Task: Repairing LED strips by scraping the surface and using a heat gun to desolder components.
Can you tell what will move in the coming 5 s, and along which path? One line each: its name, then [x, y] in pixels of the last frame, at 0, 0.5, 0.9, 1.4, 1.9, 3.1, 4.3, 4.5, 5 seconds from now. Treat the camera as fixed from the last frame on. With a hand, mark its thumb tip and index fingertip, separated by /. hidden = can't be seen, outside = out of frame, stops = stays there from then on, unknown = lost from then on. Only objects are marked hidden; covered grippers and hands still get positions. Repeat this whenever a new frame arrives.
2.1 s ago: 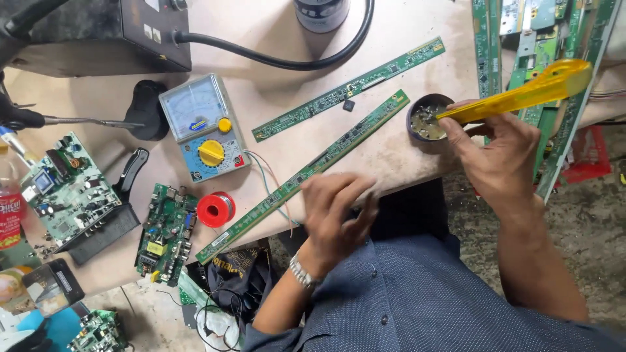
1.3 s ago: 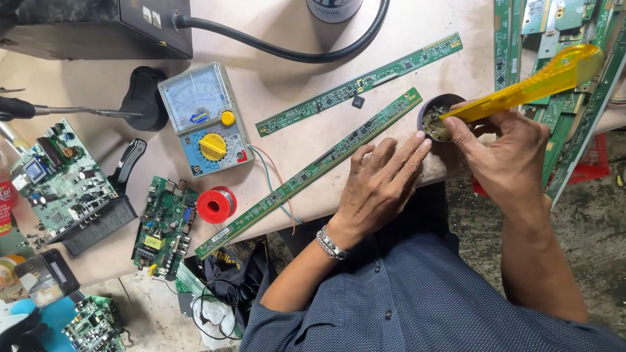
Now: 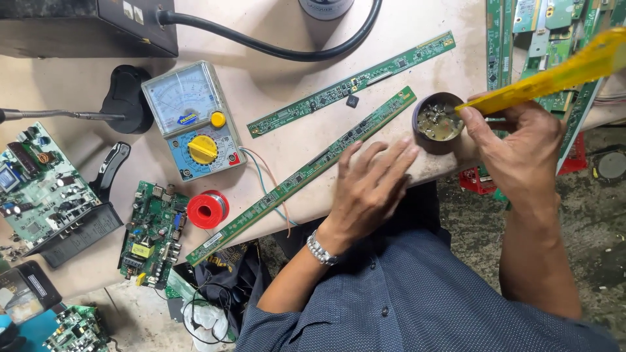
yellow utility knife: [546, 81] [429, 170] [413, 170] [404, 176] [400, 181] [398, 181] [399, 185] [413, 188] [545, 110]
left hand: [404, 170]/[410, 146] [336, 161]/[328, 145] [335, 161]/[326, 146] [335, 163]/[326, 145] [334, 161]/[325, 146] [335, 161]/[325, 145] [337, 162]/[327, 146] stops
right hand: [467, 109]/[478, 104] [384, 145]/[388, 136] [370, 150]/[374, 139] [368, 151]/[366, 141] [368, 153]/[366, 144] [371, 155]/[367, 147] [381, 157]/[372, 149] [390, 158]/[385, 150] [466, 118]/[477, 115]

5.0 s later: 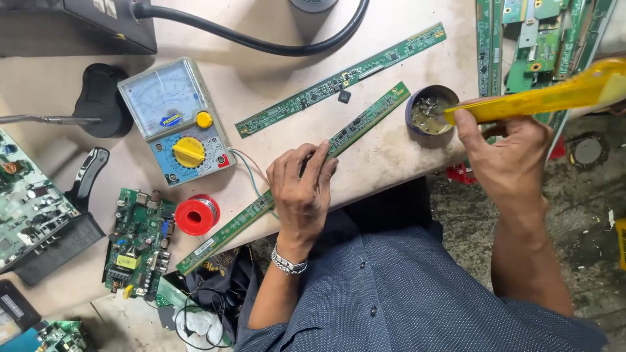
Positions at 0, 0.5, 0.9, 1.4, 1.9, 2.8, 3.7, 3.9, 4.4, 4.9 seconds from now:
yellow utility knife: [540, 100] [518, 89] [495, 119] [423, 147] [395, 172] [388, 185] [426, 146] stops
right hand: [462, 110]/[472, 106] [444, 102]/[451, 104] [427, 117]/[434, 109] [367, 134]/[378, 126] [358, 143]/[364, 134] [367, 152]/[363, 143] [383, 148]/[374, 135] [386, 148]/[374, 135] [398, 142]/[373, 130] [401, 142]/[372, 133]

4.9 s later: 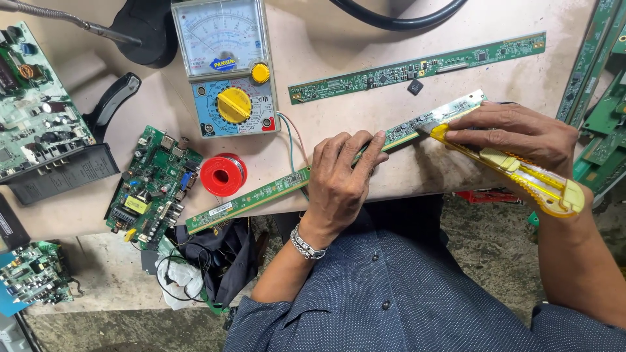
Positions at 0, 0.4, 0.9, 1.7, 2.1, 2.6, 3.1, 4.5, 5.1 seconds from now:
yellow utility knife: [507, 166] [508, 165] [502, 165] [519, 149] [513, 144] [518, 109] [591, 174] [546, 194] [479, 183]
right hand: [486, 159]/[447, 138] [481, 154]/[451, 137] [476, 155]/[443, 138] [477, 148]/[456, 131] [466, 146]/[452, 130] [450, 140]/[450, 124] [530, 148]/[547, 140] [477, 154]/[492, 142] [434, 148]/[449, 141]

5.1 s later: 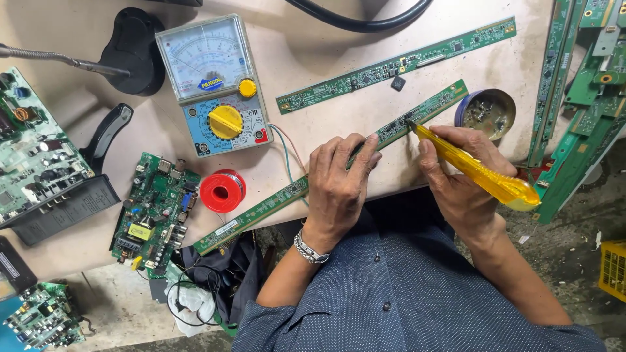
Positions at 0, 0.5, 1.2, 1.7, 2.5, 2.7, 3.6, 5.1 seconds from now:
yellow utility knife: [472, 166] [443, 181] [436, 185] [438, 191] [443, 190] [440, 187] [435, 188] [439, 183]
right hand: [424, 138]/[438, 130] [410, 146]/[420, 134] [411, 151]/[417, 138] [419, 155]/[421, 142] [418, 151]/[421, 139] [417, 151]/[420, 139] [429, 156]/[414, 152] [424, 152]/[417, 141]

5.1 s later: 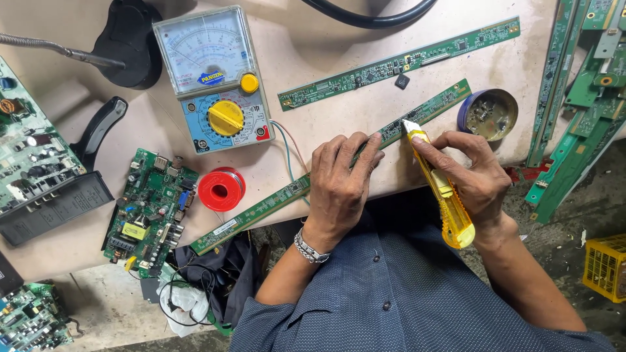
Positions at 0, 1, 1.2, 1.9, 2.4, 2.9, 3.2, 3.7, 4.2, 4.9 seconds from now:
yellow utility knife: [441, 183] [444, 184] [448, 186] [444, 189] [447, 180] [465, 185] [498, 55] [438, 44] [441, 43] [450, 43]
long green circuit strip with white label: [331, 167] [331, 167] [331, 167] [333, 167] [331, 168] [334, 166] [337, 164] [336, 163] [337, 163] [345, 167]
right hand: [426, 151]/[420, 140] [429, 149]/[426, 138] [430, 150]/[428, 139] [430, 160]/[420, 148] [431, 149]/[424, 140] [439, 150]/[438, 140] [458, 108]/[458, 84] [426, 97]/[415, 70] [428, 93]/[414, 68] [435, 81]/[424, 61]

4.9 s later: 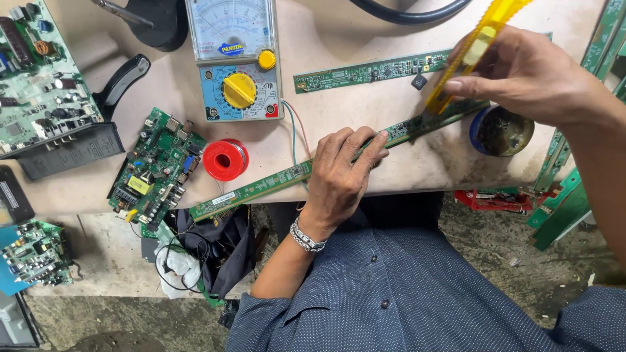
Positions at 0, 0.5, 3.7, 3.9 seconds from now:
yellow utility knife: [473, 51] [452, 51] [591, 6] [591, 6]
long green circuit strip with white label: [344, 156] [344, 154] [341, 192] [341, 192]
left hand: [384, 148]/[385, 135] [384, 149]/[384, 133] [195, 94]/[187, 77] [302, 150]/[305, 140]
right hand: [451, 87]/[444, 66] [432, 90]/[419, 64] [490, 18]/outside outside

